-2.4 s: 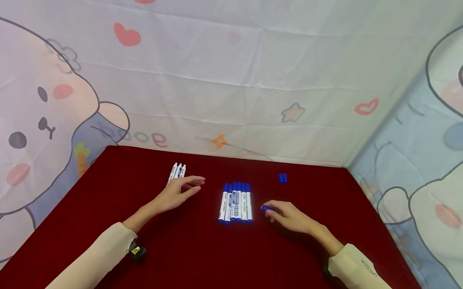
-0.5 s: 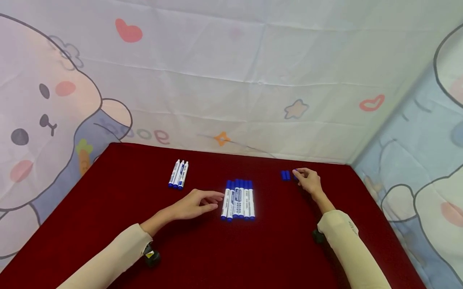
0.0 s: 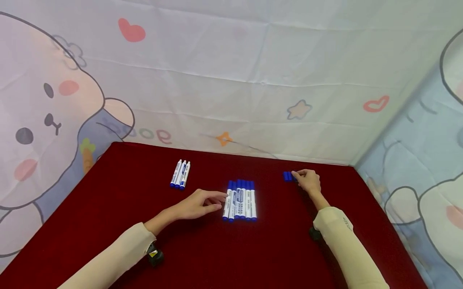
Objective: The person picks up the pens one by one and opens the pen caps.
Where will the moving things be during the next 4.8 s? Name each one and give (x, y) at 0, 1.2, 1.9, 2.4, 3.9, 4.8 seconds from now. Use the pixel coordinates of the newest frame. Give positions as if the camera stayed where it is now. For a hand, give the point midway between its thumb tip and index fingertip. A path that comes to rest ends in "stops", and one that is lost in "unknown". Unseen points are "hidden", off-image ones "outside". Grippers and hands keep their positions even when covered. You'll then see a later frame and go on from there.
white marker pen: (227, 204) (227, 204) (227, 204) (227, 204) (221, 201) (210, 193)
left hand: (223, 197) (222, 197) (222, 198) (219, 195) (224, 194) (213, 192)
right hand: (290, 171) (291, 172) (268, 187) (265, 190) (267, 194) (265, 196)

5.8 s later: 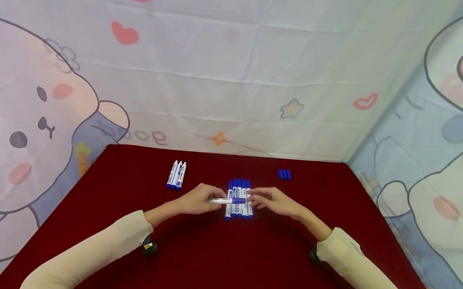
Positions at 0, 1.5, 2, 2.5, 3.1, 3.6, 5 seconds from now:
white marker pen: (219, 201) (228, 198) (207, 188) (217, 197) (203, 195) (193, 192) (165, 163)
blue pen cap: (239, 201) (243, 197) (271, 190) (264, 188) (268, 186) (270, 187) (271, 194)
left hand: (222, 199) (232, 197) (210, 188) (219, 197) (209, 192) (200, 187) (170, 155)
right hand: (248, 192) (240, 197) (260, 189) (257, 190) (260, 188) (264, 188) (266, 193)

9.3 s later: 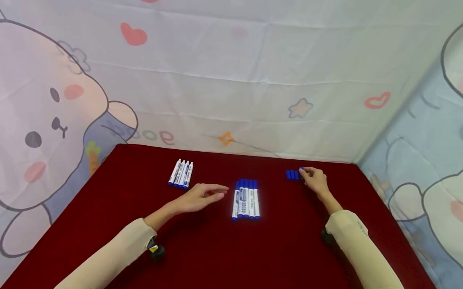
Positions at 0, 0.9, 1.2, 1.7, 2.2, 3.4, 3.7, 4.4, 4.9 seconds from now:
left hand: (224, 189) (227, 191) (227, 191) (226, 193) (226, 193) (234, 192) (231, 195) (230, 193) (236, 200)
right hand: (295, 168) (295, 170) (296, 171) (277, 174) (268, 185) (268, 192) (270, 193) (268, 193) (258, 195)

